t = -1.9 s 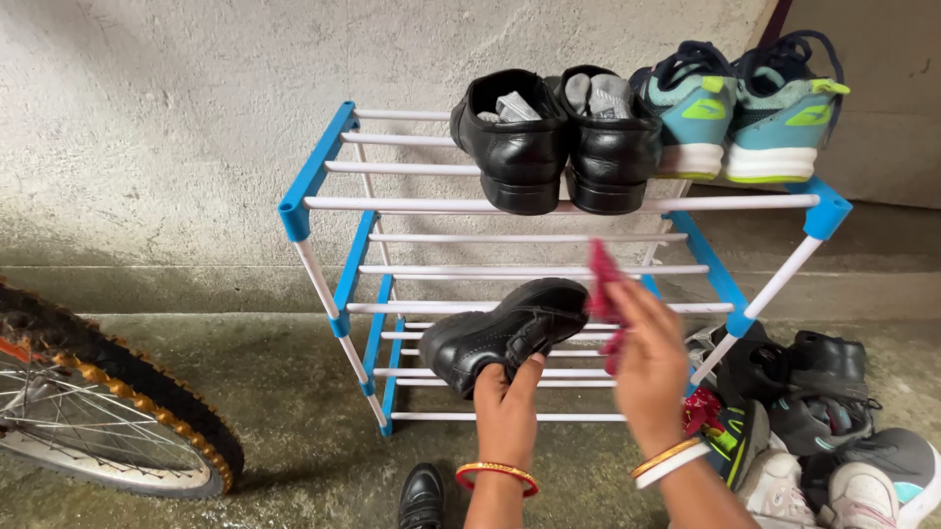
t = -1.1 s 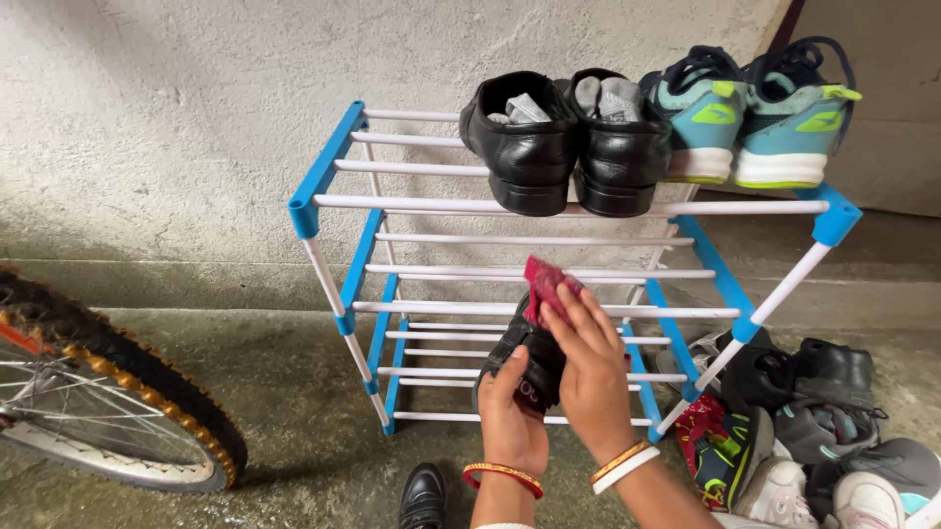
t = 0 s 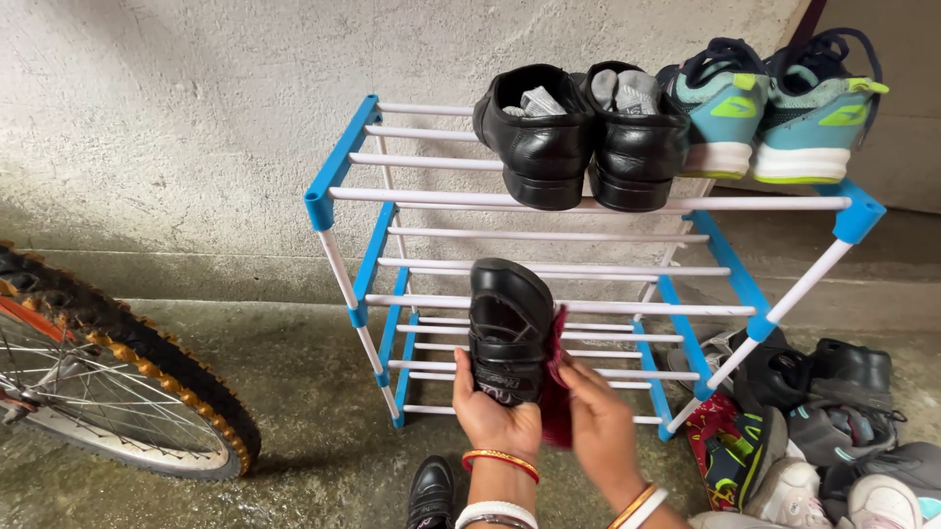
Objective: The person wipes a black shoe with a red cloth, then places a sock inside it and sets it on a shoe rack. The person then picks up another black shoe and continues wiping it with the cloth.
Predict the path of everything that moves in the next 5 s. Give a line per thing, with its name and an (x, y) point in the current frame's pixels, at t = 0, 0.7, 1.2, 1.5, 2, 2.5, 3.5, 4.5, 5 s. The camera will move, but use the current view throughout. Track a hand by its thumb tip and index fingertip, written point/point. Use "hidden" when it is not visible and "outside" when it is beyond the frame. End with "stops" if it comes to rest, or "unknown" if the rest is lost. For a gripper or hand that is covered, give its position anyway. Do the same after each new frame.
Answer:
small black strap shoe: (510, 329) (501, 320) (536, 309) (549, 304) (523, 300) (493, 295) (501, 313) (518, 327) (494, 365)
red cloth: (557, 379) (556, 403) (566, 433) (571, 432) (624, 356) (518, 344) (580, 384) (511, 356) (512, 335)
left hand: (454, 352)/(485, 326) (445, 349)/(476, 321) (483, 337)/(513, 318) (522, 327)/(548, 340) (467, 328)/(506, 308) (435, 344)/(500, 317) (443, 342)/(477, 316) (463, 345)/(522, 330) (461, 344)/(494, 323)
right hand: (575, 391)/(559, 360) (581, 408)/(570, 373) (580, 373)/(546, 375) (586, 372)/(555, 377) (645, 349)/(646, 321) (567, 398)/(529, 360) (600, 367)/(590, 336) (533, 392)/(505, 367) (531, 383)/(508, 353)

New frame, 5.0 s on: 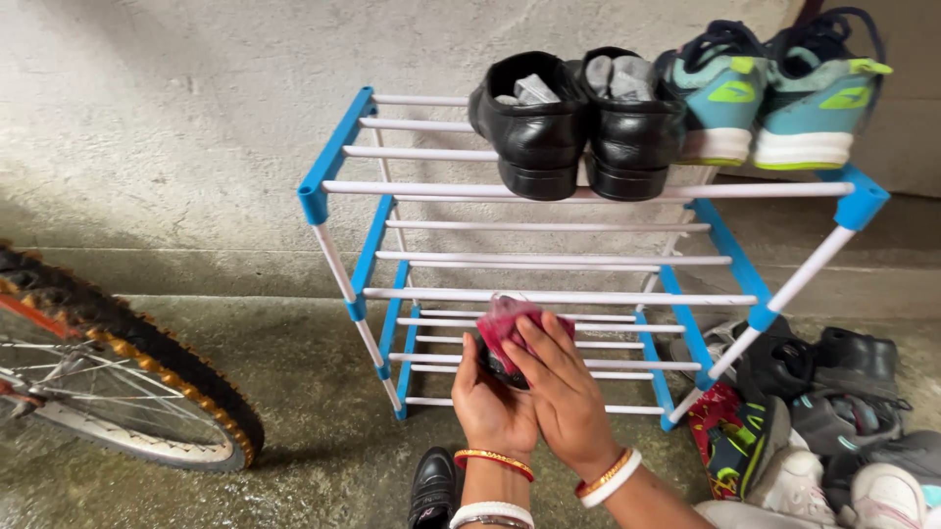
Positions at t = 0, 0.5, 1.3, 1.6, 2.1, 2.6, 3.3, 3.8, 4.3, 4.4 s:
small black strap shoe: (497, 357) (492, 341) (500, 346) (508, 357) (473, 353) (505, 359) (510, 326) (541, 313) (540, 327) (531, 321)
red cloth: (515, 328) (508, 346) (550, 354) (558, 371) (517, 338) (571, 353) (616, 338) (616, 341) (584, 333) (592, 359)
left hand: (464, 337)/(497, 315) (439, 344)/(470, 317) (444, 351)/(477, 322) (454, 356)/(490, 329) (477, 333)/(521, 337) (493, 320)/(516, 358) (573, 355)/(541, 384) (593, 380)/(568, 390) (591, 396)/(575, 399) (584, 384)/(562, 390)
right hand: (533, 376)/(511, 345) (544, 393)/(517, 367) (578, 399)/(564, 361) (577, 385)/(561, 354) (542, 378)/(526, 342) (616, 387)/(592, 363) (640, 338)/(622, 311) (641, 355)/(624, 331) (605, 367)/(593, 342) (623, 373)/(601, 357)

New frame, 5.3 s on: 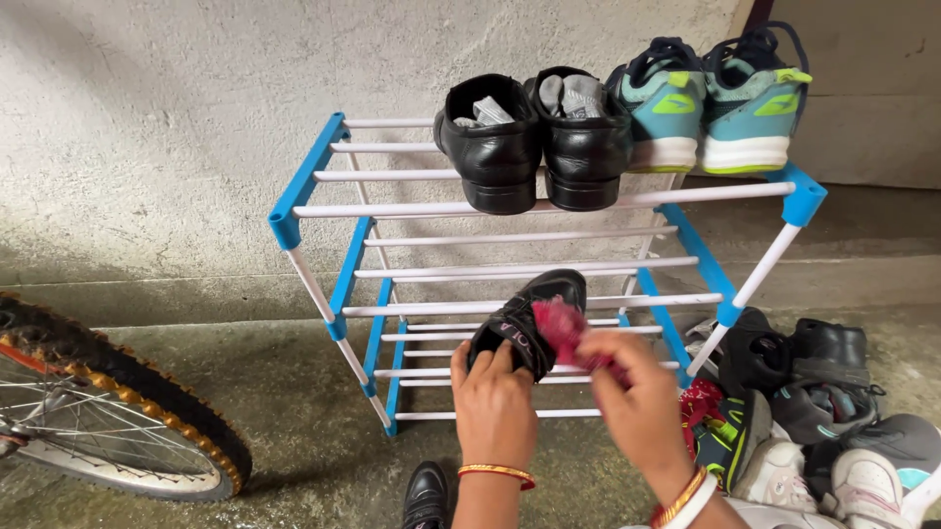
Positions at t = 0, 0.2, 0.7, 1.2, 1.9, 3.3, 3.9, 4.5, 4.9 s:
small black strap shoe: (522, 326) (525, 338) (511, 324) (535, 348) (525, 355) (496, 332) (496, 347) (502, 364) (507, 347)
red cloth: (563, 329) (566, 297) (553, 339) (566, 315) (546, 325) (516, 320) (539, 323) (544, 320) (601, 335)
left hand: (520, 378)/(524, 380) (527, 386)/(529, 388) (506, 377)/(514, 373) (557, 390)/(558, 378) (537, 351)/(554, 349) (533, 377)/(534, 373) (521, 366)/(515, 378) (501, 351)/(509, 357) (476, 347)/(483, 356)
right hand: (598, 368)/(585, 347) (571, 328)/(574, 302) (570, 381)/(560, 360) (564, 356)/(570, 321) (557, 372)/(560, 355) (553, 360)/(527, 324) (559, 364)/(537, 325) (555, 361)/(531, 327) (628, 353)/(609, 313)

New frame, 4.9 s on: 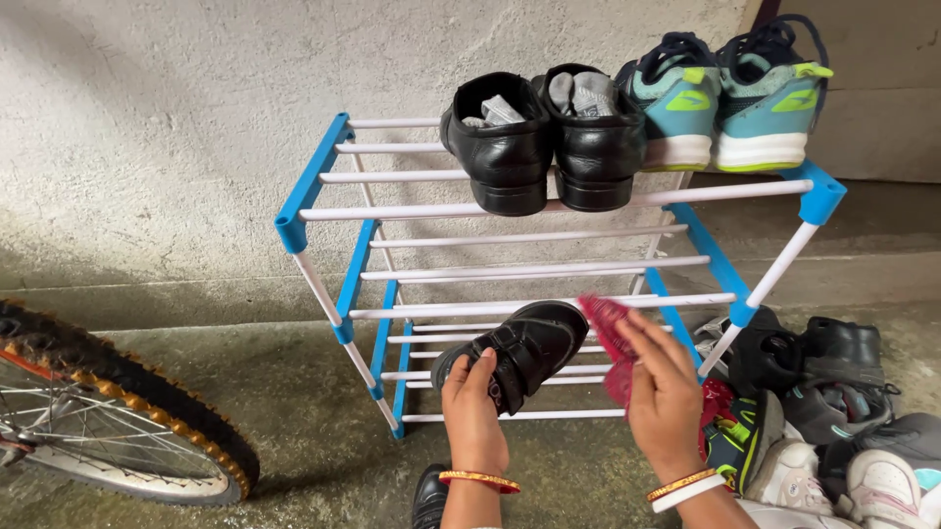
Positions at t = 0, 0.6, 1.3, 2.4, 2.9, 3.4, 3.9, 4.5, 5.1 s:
small black strap shoe: (518, 351) (523, 335) (520, 331) (518, 340) (505, 329) (510, 335) (511, 350) stops
red cloth: (615, 341) (571, 380) (562, 323) (550, 321) (552, 352) (515, 357) (537, 344) (525, 334) (556, 332)
left hand: (486, 351)/(494, 361) (482, 349)/(488, 341) (492, 352)/(499, 338) (462, 350)/(491, 334) (434, 354)/(448, 331) (446, 357)/(481, 336) (453, 357)/(497, 337) (449, 361)/(488, 339) (458, 362)/(483, 348)
right hand: (642, 360)/(623, 319) (590, 404)/(571, 375) (557, 371)/(567, 324) (578, 373)/(559, 336) (579, 387)/(550, 355) (527, 418)/(503, 374) (531, 407)/(510, 363) (526, 391)/(503, 355) (578, 376)/(556, 341)

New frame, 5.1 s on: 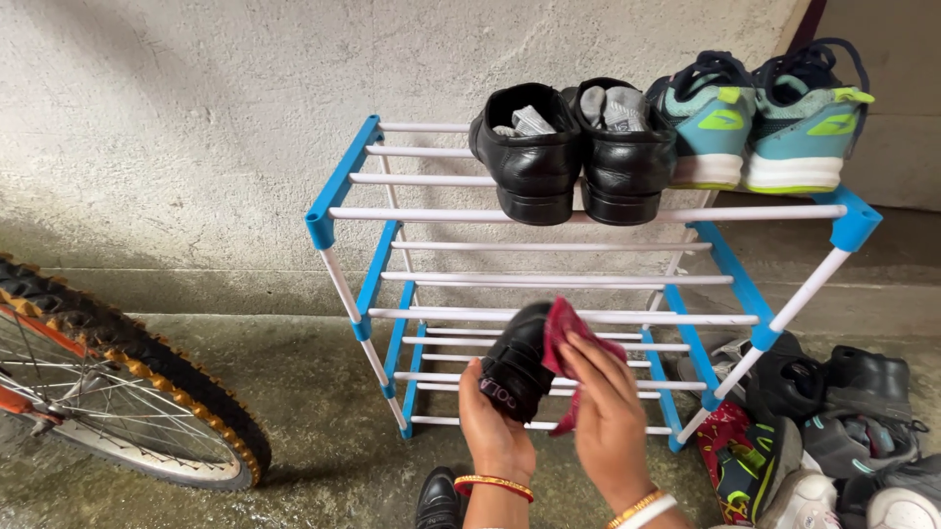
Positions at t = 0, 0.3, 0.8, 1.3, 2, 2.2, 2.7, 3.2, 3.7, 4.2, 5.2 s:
small black strap shoe: (520, 360) (521, 377) (524, 396) (510, 369) (517, 369) (531, 382) (513, 362) (524, 368) (511, 360) (520, 346) (516, 347)
red cloth: (569, 339) (558, 350) (554, 345) (576, 371) (583, 369) (571, 330) (556, 397) (564, 352) (587, 320) (618, 334) (564, 334)
left hand: (469, 364)/(494, 352) (485, 371)/(503, 365) (507, 370)/(521, 366) (494, 372)/(490, 368) (498, 371)/(498, 369) (513, 374)/(513, 371) (481, 371)/(486, 365) (478, 379)/(497, 368) (533, 368)/(531, 364) (542, 378)/(534, 393) (556, 390)/(543, 390)
right hand: (589, 386)/(569, 349) (556, 409)/(543, 365) (566, 393)/(536, 357) (606, 405)/(577, 375) (608, 405)/(572, 378) (594, 384)/(562, 343) (584, 440)/(554, 406) (566, 397)/(559, 348) (615, 365)/(596, 326) (652, 365)/(630, 323) (602, 382)/(569, 335)

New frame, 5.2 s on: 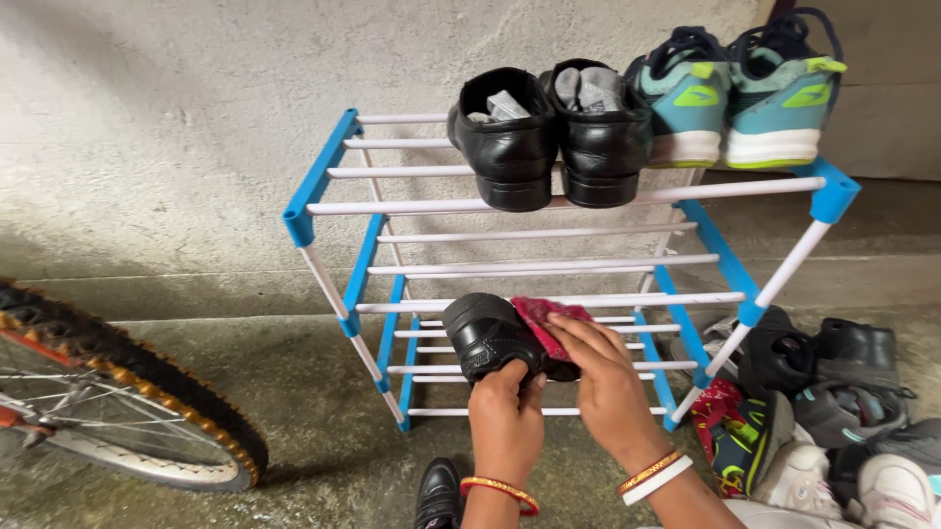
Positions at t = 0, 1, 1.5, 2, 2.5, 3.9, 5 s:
small black strap shoe: (500, 338) (496, 353) (508, 355) (518, 362) (524, 361) (519, 416) (534, 452)
red cloth: (547, 322) (581, 336) (580, 342) (552, 315) (564, 373) hidden hidden
left hand: (541, 378)/(528, 378) (485, 349)/(486, 368) (493, 345)/(498, 352) (480, 357)/(495, 350) (473, 369)/(488, 365) (482, 438)/(495, 430) (493, 502)/(484, 489)
right hand: (587, 368)/(552, 322) (625, 374)/(594, 332) (613, 389)/(579, 344) (570, 365)/(555, 314) (583, 421)/(566, 378) (540, 489)/(546, 441) (559, 468)/(555, 452)

